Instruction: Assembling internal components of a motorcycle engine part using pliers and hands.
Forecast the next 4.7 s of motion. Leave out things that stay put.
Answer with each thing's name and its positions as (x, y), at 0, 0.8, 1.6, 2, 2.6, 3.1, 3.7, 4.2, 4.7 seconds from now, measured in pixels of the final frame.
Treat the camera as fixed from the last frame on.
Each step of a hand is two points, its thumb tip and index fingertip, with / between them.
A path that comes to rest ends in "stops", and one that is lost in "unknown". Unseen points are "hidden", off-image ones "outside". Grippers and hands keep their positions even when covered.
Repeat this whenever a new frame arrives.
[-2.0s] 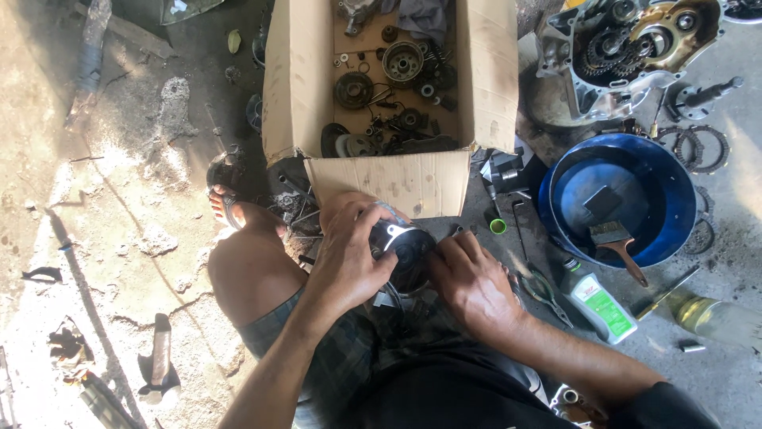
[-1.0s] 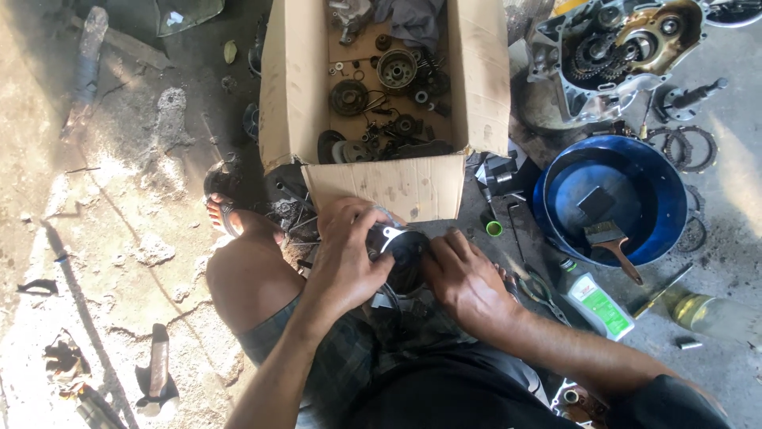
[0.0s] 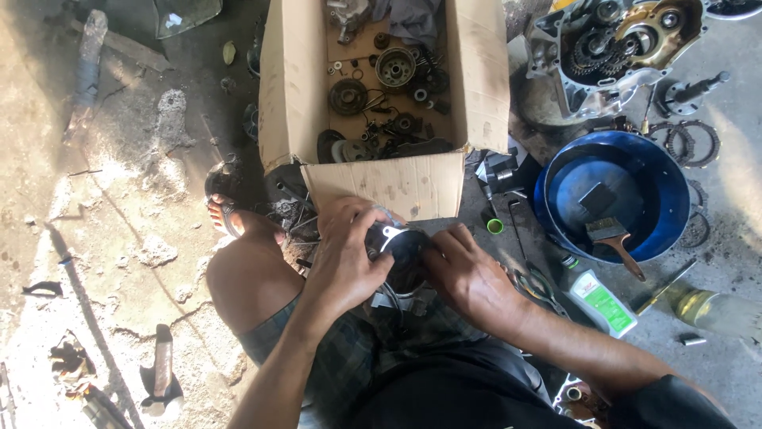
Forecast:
silver engine cover with round dark housing: (399, 263) (405, 274) (591, 246) (666, 318) (653, 351) (668, 366) (662, 367) hidden hidden
left hand: (390, 254)/(391, 216) (390, 257)/(387, 212) (295, 222)/(300, 202) unknown
right hand: (424, 263)/(432, 260) (409, 249)/(399, 236) (627, 247)/(613, 252) (692, 327)/(672, 337) (675, 362)/(660, 374) (686, 333)/(692, 348) (623, 289)/(625, 287) (495, 315)/(479, 318) (466, 130)/(445, 122)

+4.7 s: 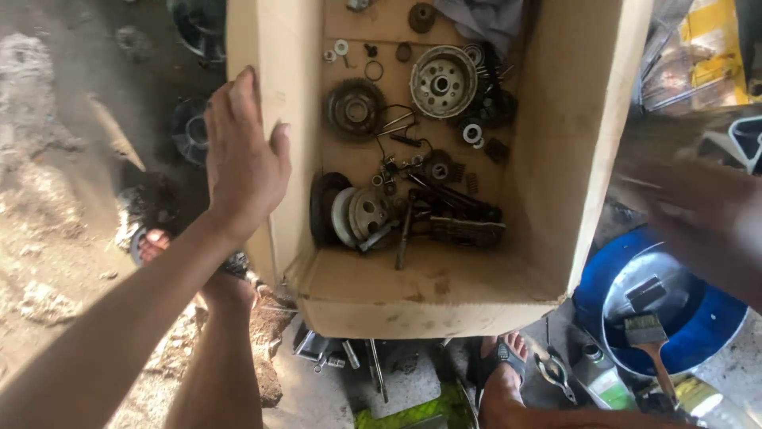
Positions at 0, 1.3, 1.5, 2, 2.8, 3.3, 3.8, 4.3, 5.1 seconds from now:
round metal flywheel rotor with holes: (443, 82) (443, 82) (443, 82) (443, 82) (443, 82) (473, 77) (514, 53) (592, 18) outside
left hand: (279, 125)/(249, 74) (294, 118)/(270, 53) (296, 119)/(270, 57) (292, 121)/(268, 59) (296, 123)/(283, 43) (421, 108)/(451, 60) (424, 123)/(455, 54) (415, 110)/(441, 35) (414, 102)/(443, 96)
right hand: (605, 192)/(572, 160) (474, 156)/(477, 155) (478, 94)/(481, 60) (477, 182)/(464, 175) (601, 27)/(631, 13) (578, 12)/(596, 9) (577, 5)/outside (569, 16)/(585, 6) (577, 4)/(582, 12)

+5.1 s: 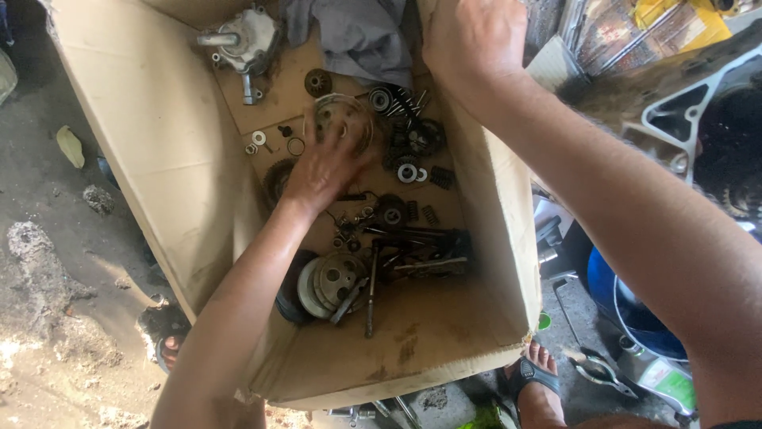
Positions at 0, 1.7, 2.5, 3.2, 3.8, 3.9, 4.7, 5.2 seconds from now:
left hand: (344, 161)/(366, 147) (103, 389)/(98, 376) outside outside outside outside outside outside
right hand: (445, 16)/(456, 19) (750, 310)/outside (754, 413)/outside outside outside outside outside outside

